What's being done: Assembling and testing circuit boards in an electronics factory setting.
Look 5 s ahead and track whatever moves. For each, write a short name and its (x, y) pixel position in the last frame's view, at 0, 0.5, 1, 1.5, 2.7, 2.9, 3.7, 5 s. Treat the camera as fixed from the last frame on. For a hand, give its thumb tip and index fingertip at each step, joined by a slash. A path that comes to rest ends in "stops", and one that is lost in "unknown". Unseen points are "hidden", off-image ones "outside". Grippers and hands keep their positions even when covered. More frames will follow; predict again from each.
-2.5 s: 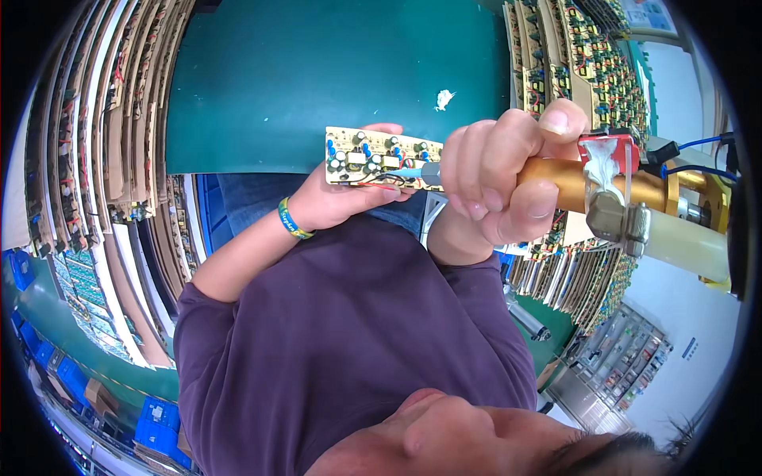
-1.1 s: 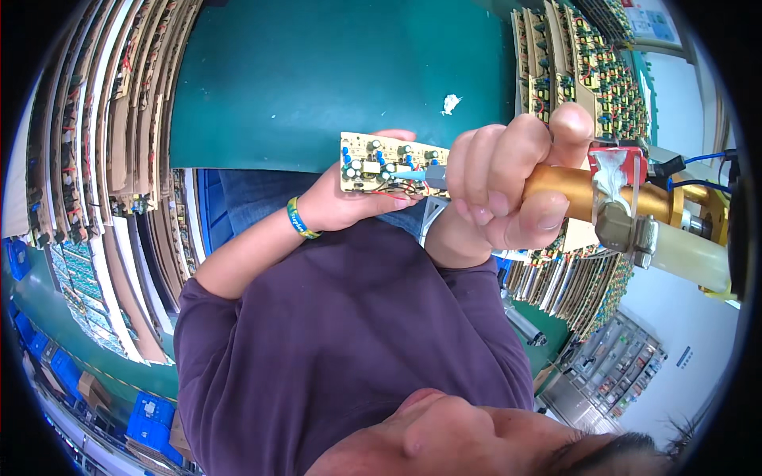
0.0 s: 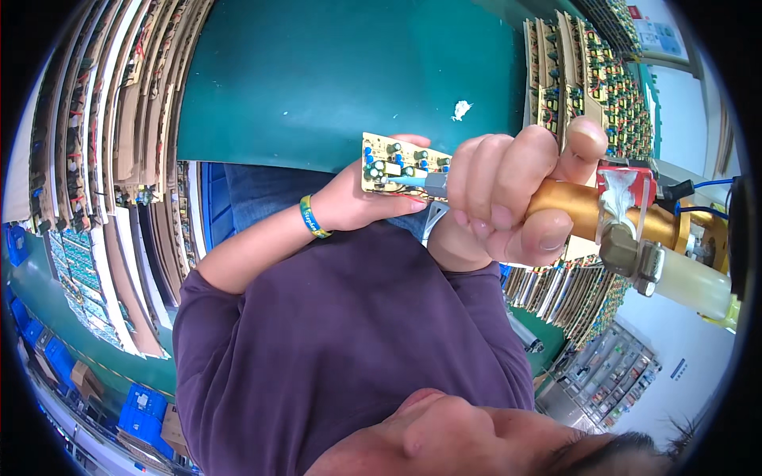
yellow circuit board strip: (408, 168) (409, 172) (409, 174) (406, 172) (406, 172) (404, 170) (396, 169) (386, 163)
gold glue dispenser gun with blue nozzle: (576, 208) (573, 209) (575, 218) (581, 200) (587, 189) (585, 189) (585, 180) (591, 170)
left hand: (422, 205)/(428, 143) (423, 212)/(431, 148) (423, 211)/(430, 145) (418, 208)/(427, 139) (415, 207)/(423, 140) (412, 207)/(422, 140) (403, 201)/(413, 138) (394, 195)/(399, 128)
right hand: (567, 251)/(592, 119) (566, 250)/(590, 111) (571, 263)/(600, 111) (577, 234)/(593, 100) (586, 200)/(589, 97) (579, 200)/(580, 105) (582, 186)/(586, 96) (587, 169)/(592, 95)

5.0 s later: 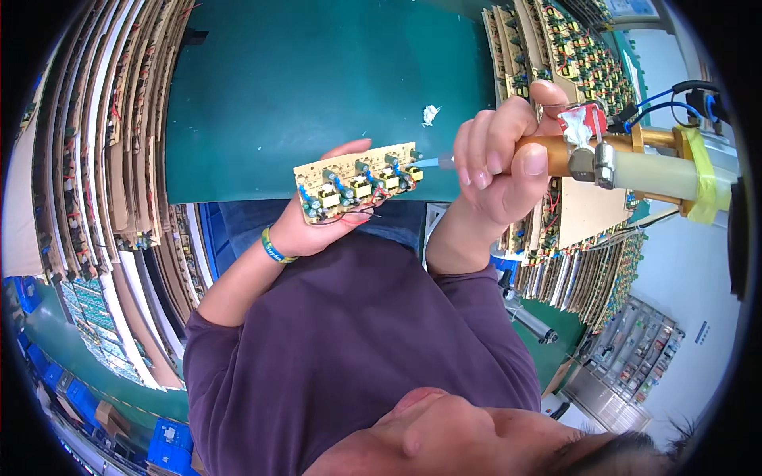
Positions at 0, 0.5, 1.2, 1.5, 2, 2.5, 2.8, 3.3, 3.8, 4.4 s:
yellow circuit board strip: (358, 182) (357, 183) (328, 134) (288, 124) hidden hidden hidden hidden hidden hidden
gold glue dispenser gun with blue nozzle: (551, 156) (552, 160) (542, 121) (555, 110) (564, 109) (556, 102) (551, 97) (547, 97) stops
left hand: (370, 212)/(367, 145) (367, 211)/(364, 144) (341, 164)/(326, 105) (285, 162)/(298, 133) unknown
right hand: (545, 156)/(541, 75) (542, 159)/(541, 91) (512, 116)/(517, 58) (524, 102)/(527, 54) (539, 110)/(531, 57) (520, 95)/(518, 57) (519, 89)/(519, 53) (520, 88)/(518, 53) (519, 95)/(515, 56) (523, 96)/(517, 58)

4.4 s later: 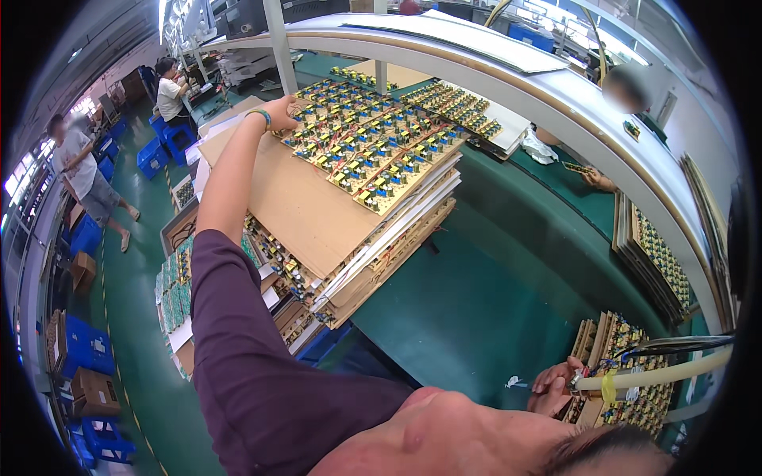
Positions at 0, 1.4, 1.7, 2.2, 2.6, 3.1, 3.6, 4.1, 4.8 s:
left hand: (296, 126)/(293, 100) (529, 270)/(531, 273) (550, 248)/(553, 251) (543, 225)/(548, 236) (544, 222)/(553, 226) (546, 224)/(553, 228) (547, 231)/(550, 229) (551, 243)/(554, 228) (523, 206)/(534, 207)
right hand: (561, 379)/(573, 358) (564, 381)/(577, 359) (569, 375)/(580, 352) (573, 371)/(589, 351) (577, 374)/(597, 349) (583, 378)/(600, 356) stops

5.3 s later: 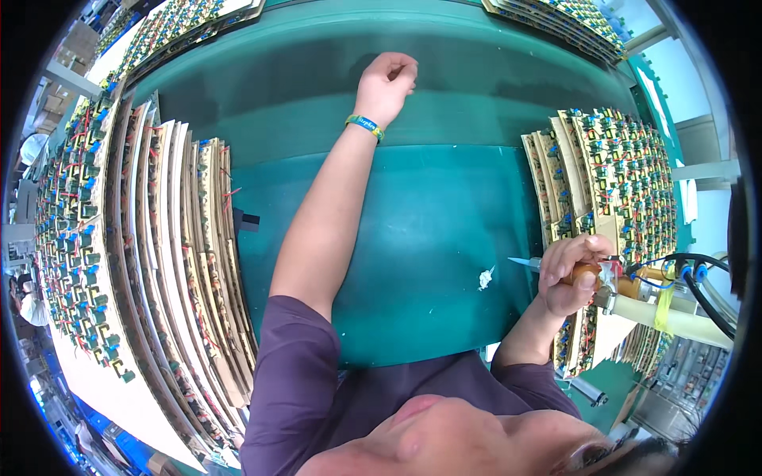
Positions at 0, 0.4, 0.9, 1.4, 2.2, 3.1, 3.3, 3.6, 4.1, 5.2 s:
gold glue dispenser gun with blue nozzle: (587, 275) (586, 275) (586, 276) (587, 276) (588, 277) (587, 279) (585, 278) (585, 277) (587, 282) (579, 294)
yellow circuit board strip with protruding red wire: (151, 108) (151, 108) (151, 108) (151, 108) (151, 108) (151, 108) (151, 108) (212, 73) hidden (442, 283)
left hand: (412, 67)/(412, 63) (416, 68)/(415, 68) (413, 69)/(415, 69) (412, 73)/(413, 74) (416, 55)/(420, 63) (239, 45)/(218, 42) (223, 49)/(200, 47) (232, 48)/(208, 47) (230, 58)/(210, 57) (440, 274)/(438, 230)

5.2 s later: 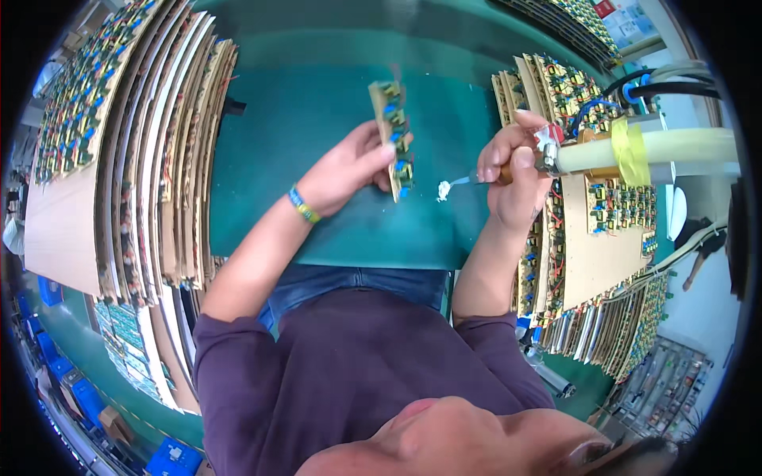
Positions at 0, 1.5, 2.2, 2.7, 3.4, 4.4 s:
gold glue dispenser gun with blue nozzle: (536, 164) (474, 166) (488, 169) (488, 175) (480, 196) (480, 196)
yellow circuit board strip with protruding red wire: (392, 140) hidden (352, 209) (354, 214) hidden (367, 228)
right hand: (525, 149)/(518, 110) (488, 202)/(474, 130) (494, 193)/(479, 122) (491, 194)/(483, 124) (496, 222)/(476, 129) (496, 218)/(476, 138)

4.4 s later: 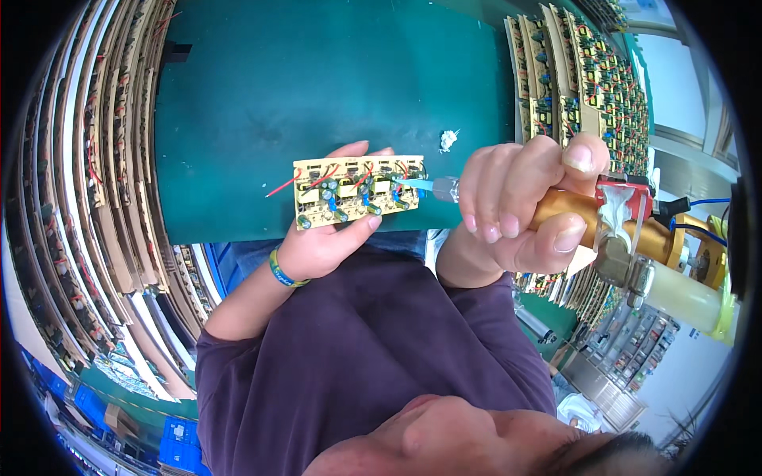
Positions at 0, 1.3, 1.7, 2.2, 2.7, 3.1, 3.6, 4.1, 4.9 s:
gold glue dispenser gun with blue nozzle: (573, 218) (576, 242) (586, 242) (608, 201) (596, 138) (587, 131) (586, 133) (581, 131) (602, 172)
yellow circuit board strip with protruding red wire: (358, 190) (374, 198) (378, 195) (339, 173) (287, 158) (288, 162) (288, 160) (289, 157) (324, 157)
left hand: (374, 215)/(366, 145) (388, 225)/(384, 158) (395, 221)/(389, 153) (358, 202)/(339, 132) (310, 188)/(276, 123) (310, 191)/(277, 130) unknown
right hand: (582, 245)/(585, 140) (574, 277)/(583, 163) (583, 276)/(588, 152) (609, 218)/(621, 125) (596, 157)/(602, 100) (586, 152)/(591, 102) (585, 156)/(589, 103) (583, 149)/(581, 99) (614, 181)/(610, 84)

